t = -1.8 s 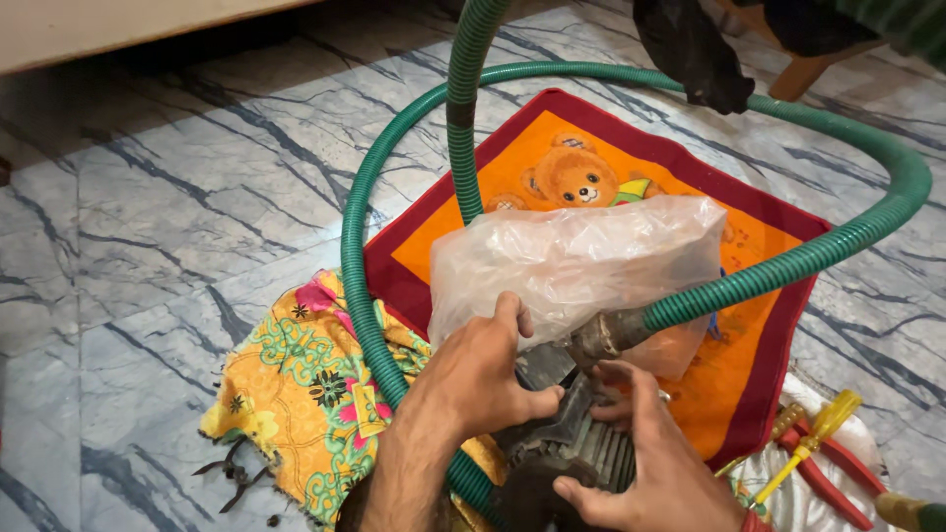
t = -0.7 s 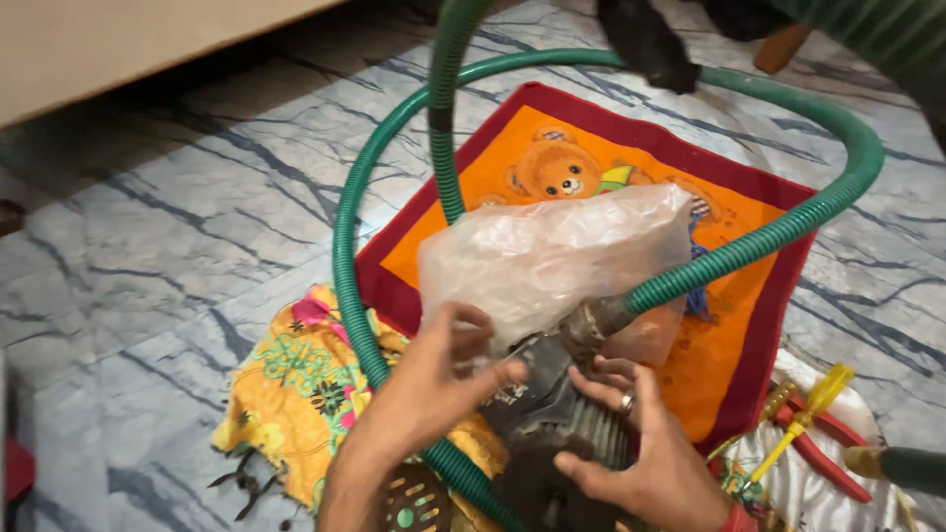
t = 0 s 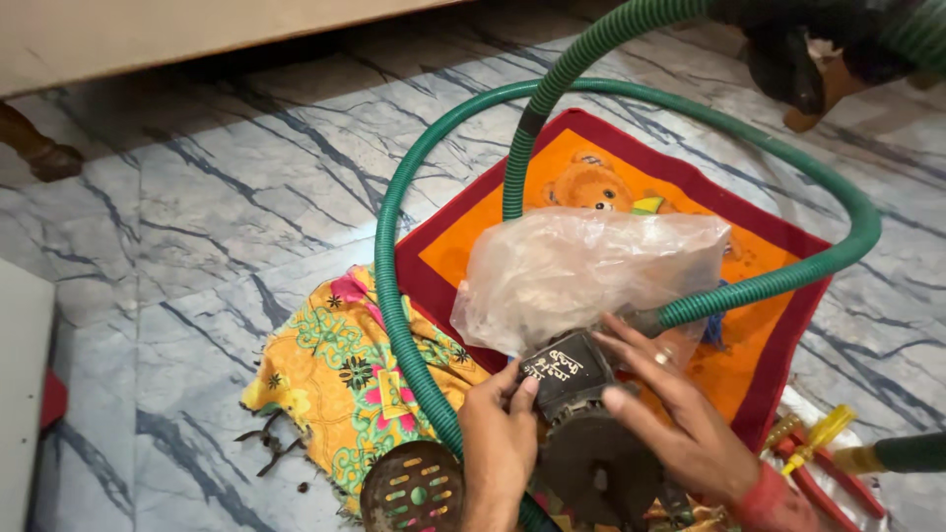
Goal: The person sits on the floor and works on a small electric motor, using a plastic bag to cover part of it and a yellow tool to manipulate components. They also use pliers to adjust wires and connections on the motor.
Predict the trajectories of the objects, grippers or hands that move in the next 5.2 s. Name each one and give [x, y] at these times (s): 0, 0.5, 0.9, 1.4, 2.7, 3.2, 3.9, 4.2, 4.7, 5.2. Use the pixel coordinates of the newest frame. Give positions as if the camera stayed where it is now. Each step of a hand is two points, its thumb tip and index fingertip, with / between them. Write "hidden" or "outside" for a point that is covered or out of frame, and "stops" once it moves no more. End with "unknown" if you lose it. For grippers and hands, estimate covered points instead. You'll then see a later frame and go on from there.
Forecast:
black electric pump motor: [585, 417] [607, 413] [609, 407] [609, 401] [610, 422] [575, 469] [669, 508] outside [674, 525] outside
translucent plastic bag: [588, 275] [588, 275] [588, 275] [588, 275] [588, 275] [588, 275] [588, 275] [588, 275] [602, 330] [605, 340]
left hand: [532, 382]/[521, 357] [547, 369]/[540, 342] [563, 352]/[569, 319] [581, 338]/[585, 324] [581, 363]/[520, 352] [536, 397]/[521, 405] [675, 483]/[593, 450] [728, 496]/[696, 448] [675, 433]/[677, 404] [690, 407]/[685, 395]
right hand: [611, 395]/[600, 342] [615, 332]/[597, 326] [622, 358]/[614, 325] [615, 409]/[631, 372] [603, 479]/[631, 429] [609, 527]/[640, 473] outside/[692, 522] outside outside [842, 516]/[851, 464]

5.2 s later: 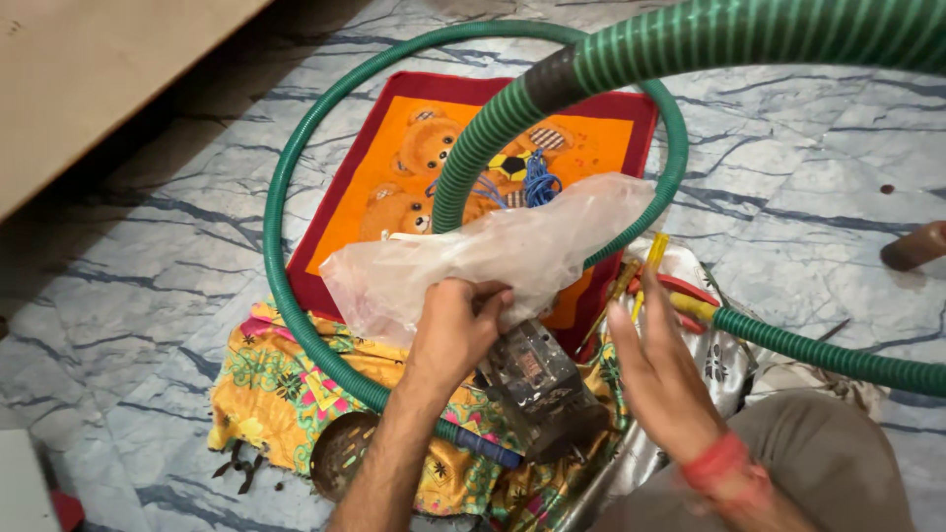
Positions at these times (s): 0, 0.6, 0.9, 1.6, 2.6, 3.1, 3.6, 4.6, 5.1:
black electric pump motor: [538, 384] [535, 365] [533, 365] [535, 387] [545, 384] [539, 381] [568, 409] [543, 382] [543, 382]
translucent plastic bag: [488, 263] [505, 250] [495, 251] [470, 267] [477, 280] [467, 288] [463, 300] [472, 288] [472, 288]
yellow screwdriver: [652, 266] [652, 266] [652, 266] [652, 266] [653, 280] [714, 209] [611, 281] [693, 267] [671, 319]
left hand: [505, 295]/[507, 287] [508, 296]/[514, 277] [499, 313]/[512, 288] [515, 315]/[532, 284] [511, 338]/[524, 298] [491, 335]/[487, 295] [509, 440]/[572, 338] [522, 424]/[502, 411] [459, 373]/[425, 362]
right hand: [621, 324]/[644, 281] [501, 395]/[583, 330] [504, 391]/[551, 346] [506, 416]/[550, 343] [646, 298]/[663, 304] [672, 246]/[672, 240] [610, 319]/[617, 293] [654, 292]/[662, 269] [598, 372]/[654, 319]

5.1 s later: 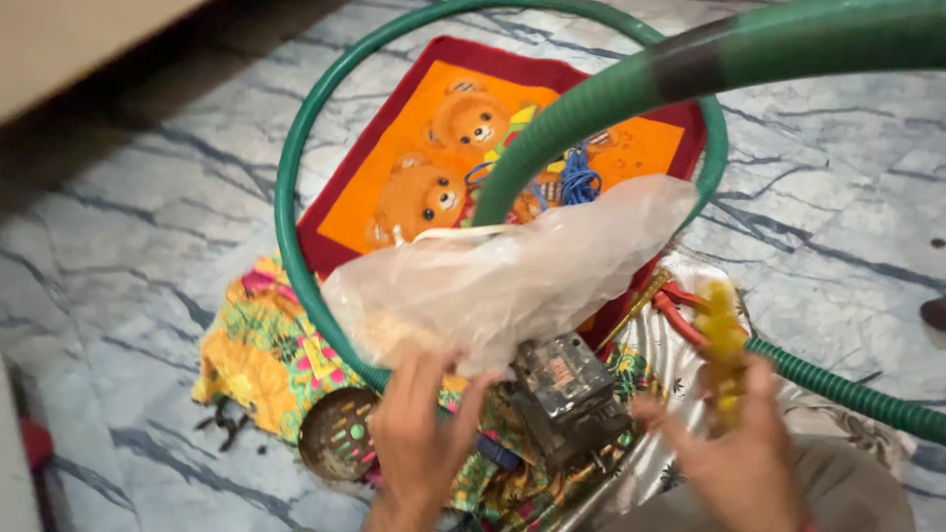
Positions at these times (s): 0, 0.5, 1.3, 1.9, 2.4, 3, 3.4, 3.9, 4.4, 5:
black electric pump motor: [565, 396] [570, 400] [577, 394] [580, 401] [578, 405] [584, 402] [580, 398] [585, 398] stops
translucent plastic bag: [506, 281] [525, 272] [524, 262] [528, 261] [526, 259] [518, 246] [521, 239] [515, 251] stops
yellow screwdriver: [723, 352] [594, 382] [715, 305] [605, 293] [550, 315] [546, 273] [545, 277] [509, 311] [489, 318] [516, 292]
left hand: [499, 378]/[465, 361] [470, 342]/[446, 310] [482, 346]/[450, 302] [478, 347]/[449, 305] [480, 348]/[448, 305] [483, 347]/[447, 304] [485, 342]/[450, 299] [485, 342]/[452, 298] [489, 345]/[451, 297] [492, 343]/[457, 295]
right hand: [642, 397]/[706, 349] [565, 424]/[615, 360] [666, 331]/[670, 305] [575, 327]/[578, 301] [554, 337]/[536, 318] [546, 309]/[535, 298] [518, 307]/[535, 287] [499, 319]/[480, 234] [487, 317]/[459, 271] [508, 278]/[473, 227]

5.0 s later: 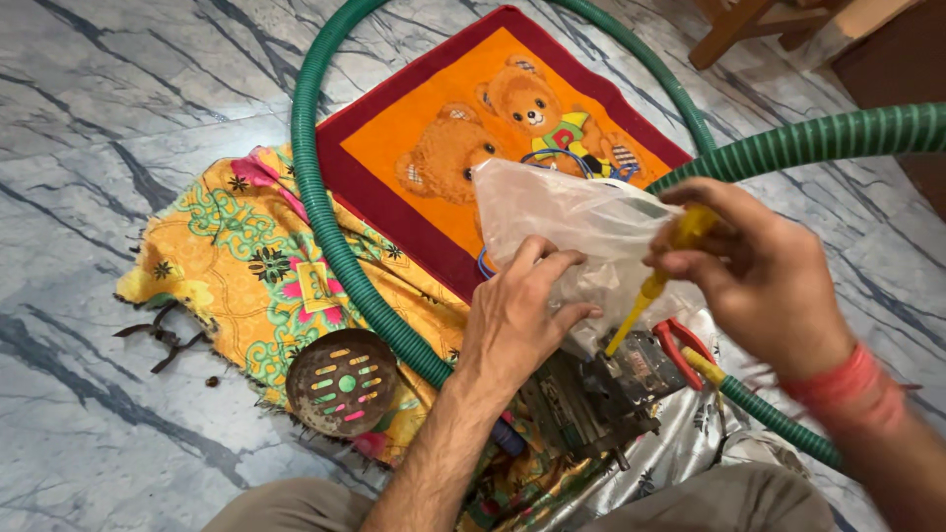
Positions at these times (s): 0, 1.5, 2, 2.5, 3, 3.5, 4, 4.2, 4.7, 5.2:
black electric pump motor: [599, 396] [598, 398] [600, 395] [603, 392] [601, 395] [602, 397] [603, 394] [599, 396] [605, 381] [624, 371]
translucent plastic bag: [584, 233] [595, 243] [585, 236] [595, 236] [595, 239] [601, 241] [594, 237] [604, 239] stops
yellow screwdriver: [662, 273] [700, 295] [666, 286] [684, 291] [696, 297] [698, 293] [681, 295] [695, 282] [690, 306] [687, 321]
left hand: [598, 316]/[577, 258] [593, 315]/[574, 260] [596, 316]/[578, 259] [594, 313]/[577, 259] [594, 314]/[576, 259] [595, 316]/[578, 260] [597, 316]/[580, 257] [598, 316]/[580, 259] [606, 303]/[576, 264] [609, 323]/[616, 299]
right hand: [674, 258]/[664, 198] [715, 293]/[720, 241] [660, 285]/[666, 211] [703, 285]/[697, 243] [707, 291]/[707, 233] [702, 288]/[726, 225] [684, 283]/[692, 216] [719, 259]/[736, 204] [744, 337]/[740, 305] [630, 406]/[685, 341]

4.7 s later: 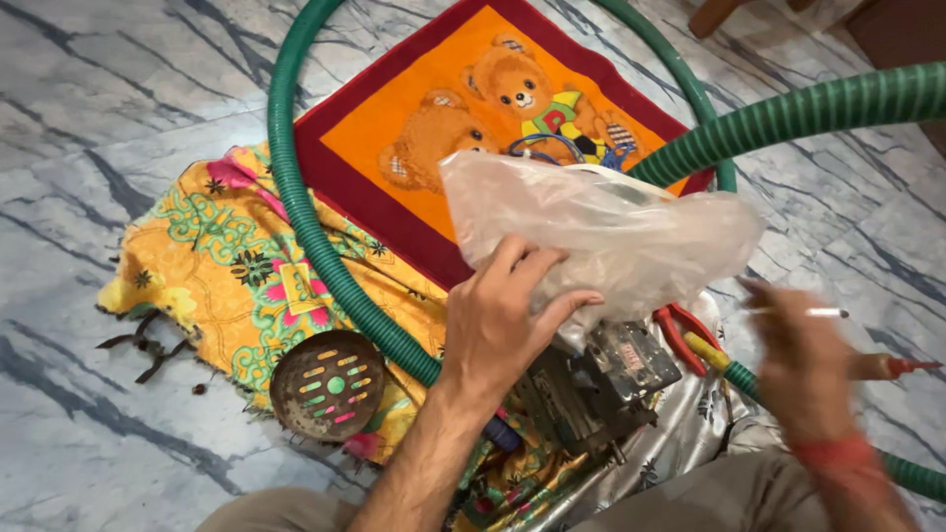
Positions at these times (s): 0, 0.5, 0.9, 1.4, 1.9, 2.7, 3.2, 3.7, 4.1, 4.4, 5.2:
black electric pump motor: [596, 384] [618, 371] [618, 375] [606, 402] [599, 406] [607, 387] [615, 370] [606, 388] [598, 394] [603, 390] [605, 390]
translucent plastic bag: [599, 236] [600, 232] [608, 227] [604, 225] [602, 227] [603, 226] [614, 225] [594, 235] [603, 227] [611, 225] [606, 261]
left hand: [596, 301]/[562, 260] [602, 320]/[608, 295] [598, 306]/[605, 282] [595, 301]/[597, 280] [591, 307]/[596, 282] [597, 301]/[596, 279] [587, 278]/[591, 259] [579, 337]/[573, 321] [593, 304]/[584, 294] [608, 352]/[584, 333] [588, 382]/[572, 294]
right hand: [752, 325]/[747, 292] [630, 402]/[688, 332] [600, 421]/[659, 357] [639, 433]/[636, 400] [639, 426]/[625, 399] [590, 450]/[641, 371] [649, 377]/[675, 320] [614, 305]/[637, 266] [612, 305]/[626, 286] [625, 286]/[630, 285] [630, 283]/[626, 266]

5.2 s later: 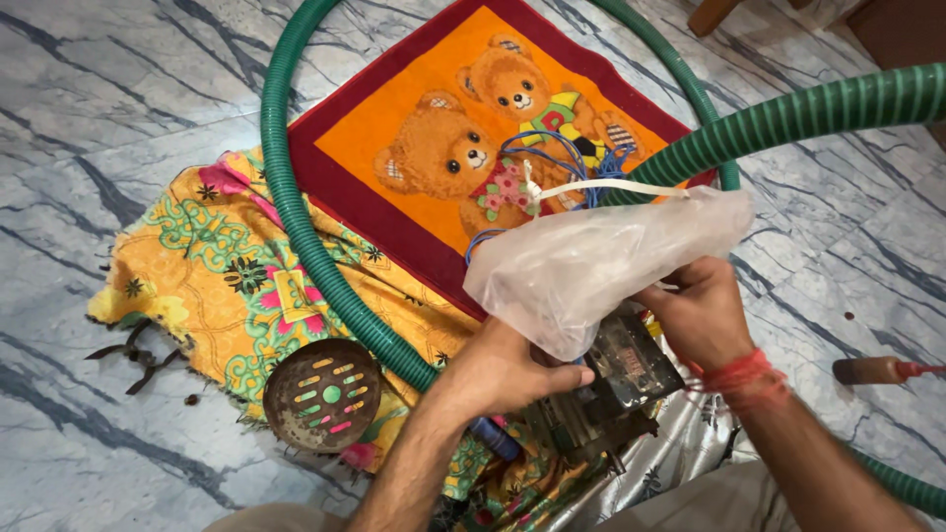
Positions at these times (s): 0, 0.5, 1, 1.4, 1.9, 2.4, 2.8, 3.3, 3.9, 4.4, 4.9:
black electric pump motor: [603, 390] [590, 391] [617, 386] [619, 377] [613, 386] [608, 392] [620, 382] [596, 378] [608, 384] [617, 391] [603, 385]
translucent plastic bag: [603, 259] [624, 237] [650, 226] [639, 222] [633, 219] [644, 222] [636, 217] [617, 214] [614, 236] stops
left hand: [586, 382]/[569, 292] [551, 323]/[570, 295] [570, 304]/[583, 286] [559, 293]/[578, 285] [559, 288]/[576, 276] [560, 298]/[579, 282] [561, 290]/[576, 278] [555, 289]/[560, 273] [593, 337]/[582, 317] [594, 357]/[579, 342] [571, 377]/[554, 355]
right hand: [628, 281]/[624, 263] [656, 341]/[637, 320] [639, 401]/[677, 321] [663, 329]/[687, 317] [610, 341]/[636, 287] [595, 343]/[600, 281] [663, 326]/[675, 326] [652, 328]/[661, 314] [659, 344]/[646, 331] [664, 350]/[652, 337] [664, 350]/[646, 335]

